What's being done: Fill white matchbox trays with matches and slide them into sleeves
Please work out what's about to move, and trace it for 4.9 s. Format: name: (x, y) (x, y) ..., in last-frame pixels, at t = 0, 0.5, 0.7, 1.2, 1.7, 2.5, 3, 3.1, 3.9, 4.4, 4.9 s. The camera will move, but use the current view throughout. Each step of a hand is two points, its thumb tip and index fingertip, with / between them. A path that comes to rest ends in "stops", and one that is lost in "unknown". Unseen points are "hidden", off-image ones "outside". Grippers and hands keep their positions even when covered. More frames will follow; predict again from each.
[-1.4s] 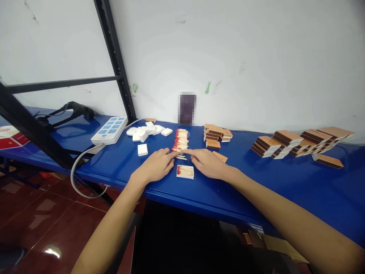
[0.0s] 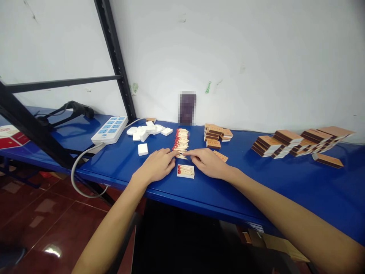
left hand: (176, 160)/(180, 154) (176, 160)/(180, 157) (176, 160)/(181, 159) (176, 160)/(178, 155) (176, 160)/(177, 158) (174, 160)/(178, 157) (174, 161)/(181, 159) (173, 161)/(182, 158) (170, 155)/(171, 156) (171, 155)/(173, 154) (171, 155)/(174, 156)
right hand: (193, 157)/(181, 154) (193, 157)/(179, 154) (192, 158)/(179, 153) (192, 158)/(181, 155) (188, 170)/(186, 163) (189, 161)/(185, 162) (189, 161)/(181, 154) (189, 161)/(181, 156) (189, 161)/(182, 161) stops

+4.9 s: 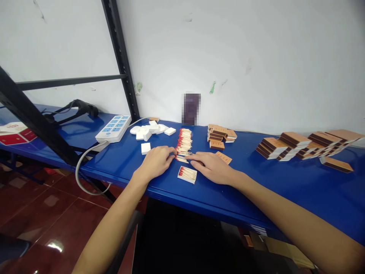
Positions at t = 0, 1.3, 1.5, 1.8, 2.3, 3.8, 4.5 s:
small bunch of red-tipped matches: (182, 158) (183, 159) (184, 160) (184, 160) (184, 158) (188, 174) (187, 172)
left hand: (173, 155)/(176, 155) (180, 158)/(179, 157) (181, 159)/(179, 159) (181, 160)/(179, 162) (182, 161)/(179, 163) (187, 180)/(189, 169) (192, 178)/(185, 174)
right hand: (192, 161)/(184, 160) (193, 159)/(185, 160) (192, 161)/(186, 160) (189, 163)/(186, 161) (189, 162)/(190, 165) (194, 172)/(196, 175) (192, 173)/(193, 175)

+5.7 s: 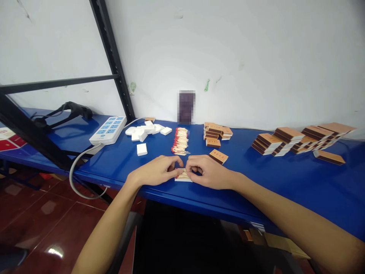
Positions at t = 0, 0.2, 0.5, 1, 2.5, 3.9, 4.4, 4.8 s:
left hand: (184, 170)/(183, 172) (184, 170)/(185, 170) (184, 175)/(184, 171) (175, 159)/(180, 153) (176, 160)/(179, 156) stops
right hand: (190, 173)/(192, 178) (191, 173)/(190, 176) (192, 172)/(191, 175) (191, 161)/(188, 163) (192, 159)/(185, 154) stops

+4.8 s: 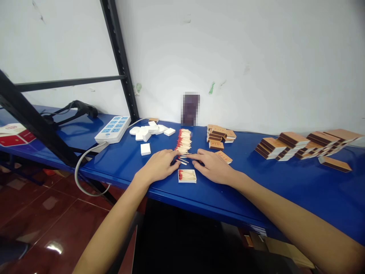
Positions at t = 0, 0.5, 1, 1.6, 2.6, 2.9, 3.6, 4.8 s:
small bunch of red-tipped matches: (184, 161) (183, 161) (184, 163) (183, 161) (188, 168) (189, 172) hidden hidden
left hand: (180, 161)/(182, 156) (181, 161)/(182, 160) (181, 161)/(182, 163) (180, 160)/(178, 163) (183, 167)/(180, 173) (187, 168)/(183, 174) (175, 145)/(175, 151) (186, 174)/(186, 170)
right hand: (194, 161)/(185, 156) (193, 161)/(186, 156) (193, 163)/(184, 162) (190, 160)/(186, 158) (192, 163)/(186, 163) (193, 167)/(191, 170) (193, 172)/(197, 175) (192, 184)/(194, 172)

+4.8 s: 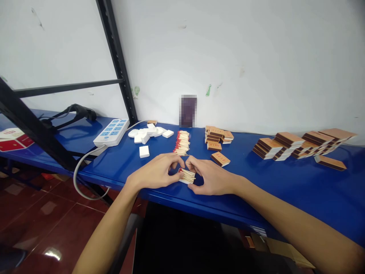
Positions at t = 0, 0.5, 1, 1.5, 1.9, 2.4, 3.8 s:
white matchbox tray with matches: (186, 177) (183, 166) stops
brown matchbox sleeve: (221, 159) (221, 159) (221, 159) (221, 159) (217, 157) (200, 166) (190, 167)
left hand: (184, 176)/(184, 171) (183, 173)/(181, 164) (182, 170)/(182, 165) (185, 173)/(180, 169) (186, 173)/(185, 164) (184, 171)/(188, 161) (185, 175)/(190, 159)
right hand: (191, 186)/(192, 173) (189, 171)/(188, 168) (190, 166)/(188, 166) (190, 165)/(189, 166) (210, 154)/(213, 150) (199, 172)/(195, 164) (190, 174)/(187, 166)

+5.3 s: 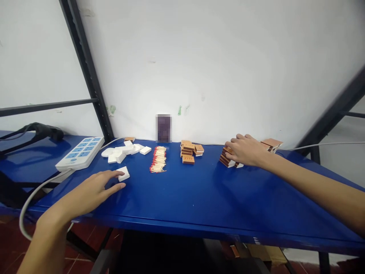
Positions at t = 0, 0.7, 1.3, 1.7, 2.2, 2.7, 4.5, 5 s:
empty white matchbox tray: (123, 174) (124, 176) (140, 186) (159, 193) (159, 197) stops
left hand: (124, 184)/(124, 174) (130, 181)/(131, 170) (141, 191)/(147, 181) (154, 199)/(158, 188) (146, 187)/(151, 180) (139, 169)/(142, 171) unknown
right hand: (226, 152)/(230, 151) (223, 150)/(220, 147) (192, 164)/(188, 162) (182, 173)/(176, 169) (168, 174)/(168, 177) (163, 172)/(163, 177) (163, 173)/(161, 176) (163, 176)/(163, 179)

